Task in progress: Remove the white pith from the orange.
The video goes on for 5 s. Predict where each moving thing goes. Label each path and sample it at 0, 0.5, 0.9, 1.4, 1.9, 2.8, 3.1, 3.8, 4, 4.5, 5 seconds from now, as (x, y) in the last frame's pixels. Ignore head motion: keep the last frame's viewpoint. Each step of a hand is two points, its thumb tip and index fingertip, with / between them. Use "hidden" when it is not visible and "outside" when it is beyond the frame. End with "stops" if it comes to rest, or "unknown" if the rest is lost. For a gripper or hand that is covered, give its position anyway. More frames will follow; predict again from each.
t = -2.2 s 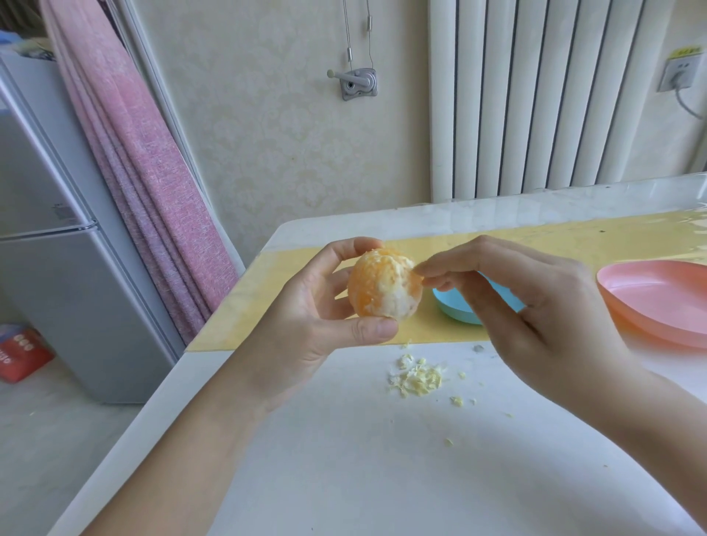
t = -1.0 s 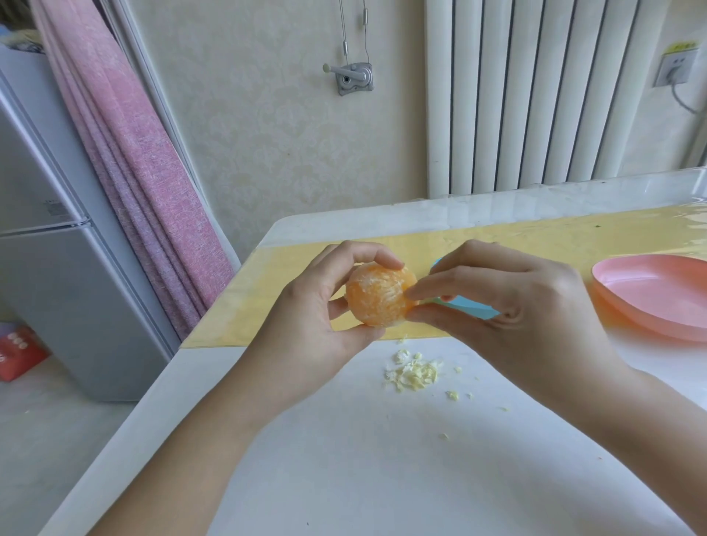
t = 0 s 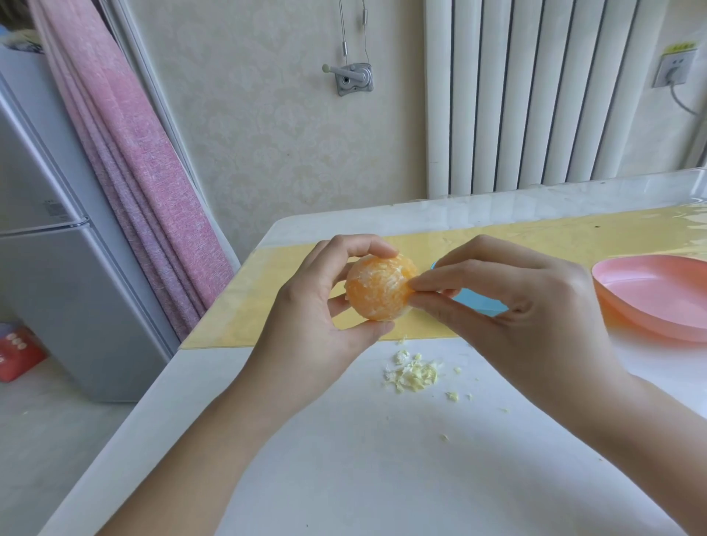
left hand: (402, 329)/(404, 259) (404, 327)/(408, 263) (422, 328)/(395, 244) (413, 333)/(398, 250) (410, 330)/(391, 244) (416, 332)/(399, 249) (419, 333)/(400, 248) (416, 325)/(389, 243) (416, 327)/(391, 245) (421, 333)/(402, 249) (424, 327)/(389, 248)
right hand: (417, 293)/(415, 285) (420, 300)/(421, 302) (415, 295)/(425, 291) (411, 298)/(417, 276) (413, 293)/(424, 275) (413, 295)/(419, 276) (414, 294)/(422, 280) (416, 285)/(418, 267) (418, 286)/(420, 279) (413, 306)/(424, 304) (412, 297)/(415, 267)

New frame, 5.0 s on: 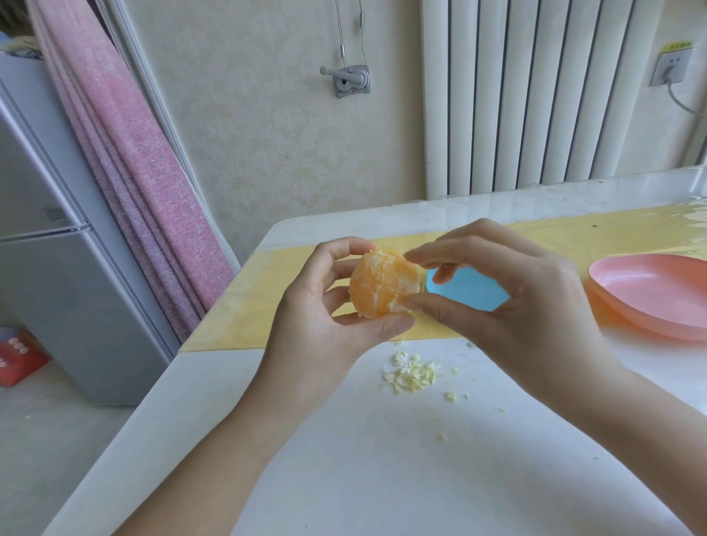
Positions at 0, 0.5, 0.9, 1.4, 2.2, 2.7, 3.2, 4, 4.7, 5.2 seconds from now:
peeled orange: (387, 284) (385, 288) (390, 293) (398, 294) (388, 277) (391, 283) (382, 278) (383, 280) (387, 288) (387, 281)
left hand: (420, 327)/(385, 250) (420, 331)/(390, 255) (434, 334)/(398, 256) (449, 337)/(406, 259) (430, 327)/(386, 239) (432, 330)/(396, 248) (427, 322)/(386, 244) (427, 325)/(387, 246) (423, 335)/(394, 255) (431, 327)/(389, 244)
right hand: (408, 299)/(411, 269) (413, 292)/(416, 287) (419, 296)/(423, 296) (426, 292)/(435, 291) (420, 281)/(420, 268) (422, 303)/(428, 301) (413, 290)/(411, 274) (416, 288)/(412, 275) (418, 294)/(421, 298) (422, 285)/(420, 269)

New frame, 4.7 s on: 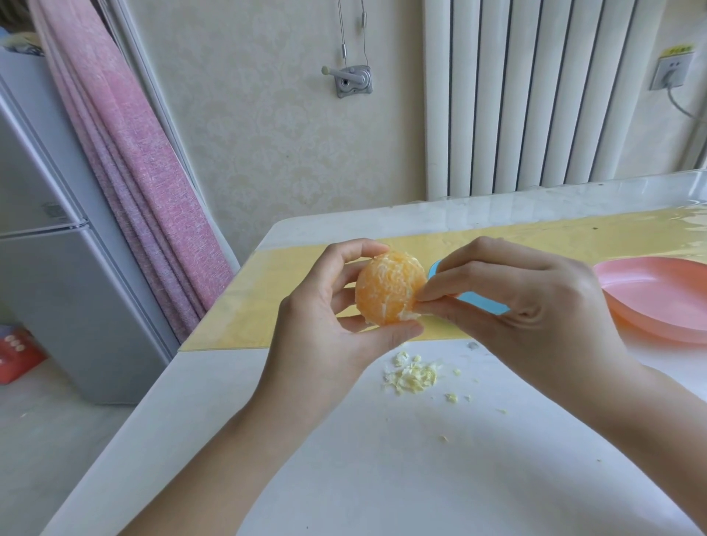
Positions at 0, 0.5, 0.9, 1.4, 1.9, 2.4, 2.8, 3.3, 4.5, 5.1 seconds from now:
peeled orange: (390, 288) (391, 282) (390, 286) (390, 287) (397, 282) (392, 285) (395, 281) (390, 280) (359, 275) (358, 273)
left hand: (426, 336)/(398, 256) (434, 328)/(393, 245) (432, 333)/(395, 250) (431, 336)/(396, 251) (433, 338)/(405, 244) (424, 333)/(407, 243) (427, 330)/(401, 244) (424, 326)/(400, 243) (393, 313)/(356, 251) (389, 301)/(355, 249)
right hand: (421, 295)/(425, 299) (426, 286)/(424, 270) (423, 292)/(425, 291) (424, 290)/(427, 292) (427, 283)/(434, 260) (422, 293)/(427, 289) (423, 289)/(434, 283) (420, 289)/(425, 285) (405, 331)/(441, 333) (438, 318)/(393, 315)

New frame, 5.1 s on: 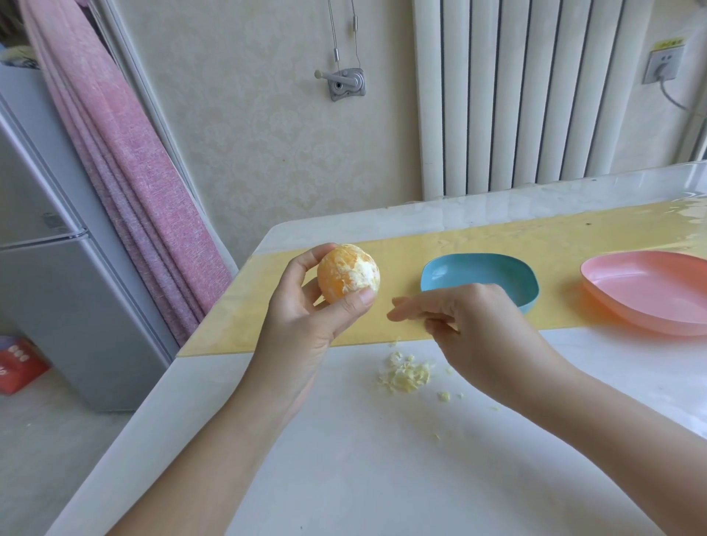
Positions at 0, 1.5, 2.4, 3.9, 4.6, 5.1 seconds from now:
peeled orange: (348, 275) (380, 289) (374, 279) (374, 285) (373, 296) (368, 282)
left hand: (378, 302)/(345, 251) (402, 309)/(372, 243) (385, 297)/(360, 235) (374, 291)/(363, 241) (377, 298)/(375, 246) (390, 300)/(369, 244)
right hand: (429, 317)/(384, 316) (410, 291)/(414, 298) (407, 289)/(409, 285) (410, 292)/(407, 289) (404, 305)/(405, 302) (401, 296)/(402, 281)

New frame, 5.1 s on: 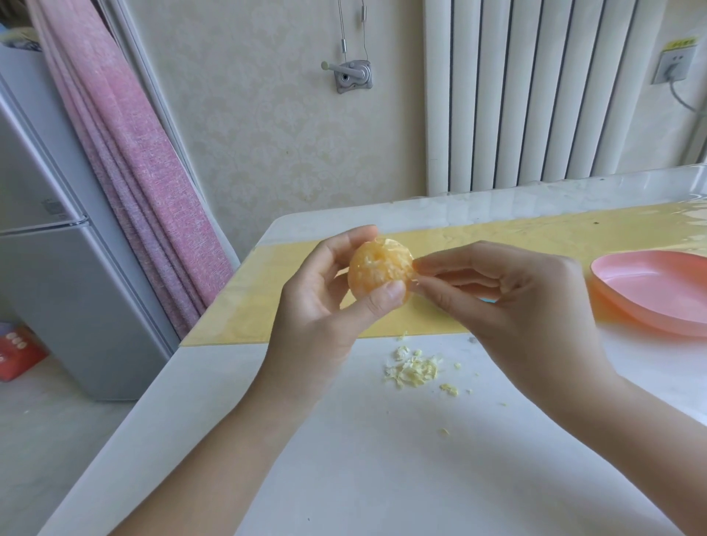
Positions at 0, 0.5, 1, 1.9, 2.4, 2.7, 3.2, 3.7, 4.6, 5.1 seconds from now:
peeled orange: (381, 273) (392, 283) (397, 278) (371, 280) (386, 290) (392, 303) (395, 312) (396, 306) (405, 309) (391, 291)
left hand: (405, 292)/(383, 235) (432, 311)/(391, 243) (422, 300)/(398, 239) (359, 259)/(387, 259) (379, 274)/(400, 269) (388, 283)/(399, 279) (393, 291)/(403, 287) (392, 286)/(408, 278) (402, 284)/(427, 283) (393, 279)/(403, 255)
right hand: (415, 288)/(416, 273) (433, 286)/(437, 288) (435, 280)/(438, 287) (442, 284)/(416, 287) (426, 276)/(414, 272) (418, 289)/(416, 295) (426, 297)/(427, 313) (422, 287)/(417, 293) (429, 282)/(432, 285) (425, 273)/(414, 273)

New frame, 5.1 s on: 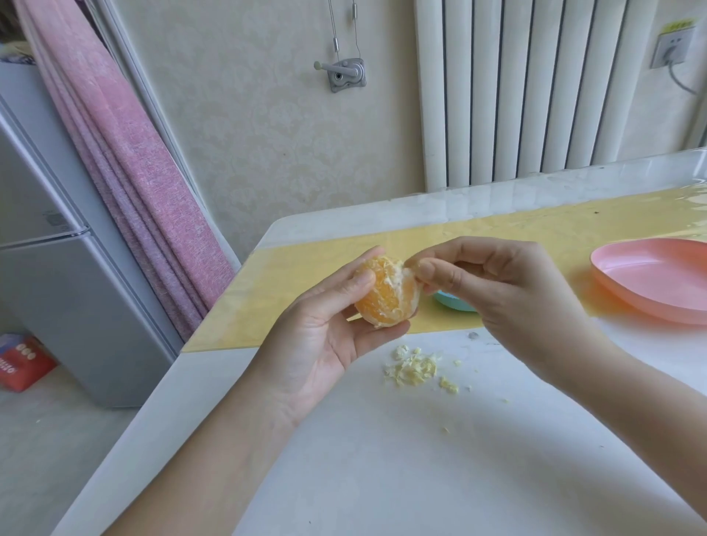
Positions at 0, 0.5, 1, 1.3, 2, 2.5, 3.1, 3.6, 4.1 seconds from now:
peeled orange: (386, 291) (393, 294) (396, 292) (399, 292) (389, 289) (369, 284) (380, 292) (390, 298) (387, 293)
left hand: (386, 278)/(397, 254) (397, 285)/(400, 253) (388, 281)/(407, 250) (388, 282)/(408, 244) (385, 284)/(405, 245) (364, 291)/(380, 249) (380, 304)/(386, 256) (391, 313)/(399, 262) (389, 320)/(400, 256)
right hand: (417, 272)/(407, 271) (420, 283)/(418, 284) (427, 274)/(426, 282) (426, 271)/(429, 282) (443, 249)/(424, 253) (414, 298)/(417, 290) (413, 286)/(403, 280) (429, 289)/(427, 294) (420, 283)/(416, 297)

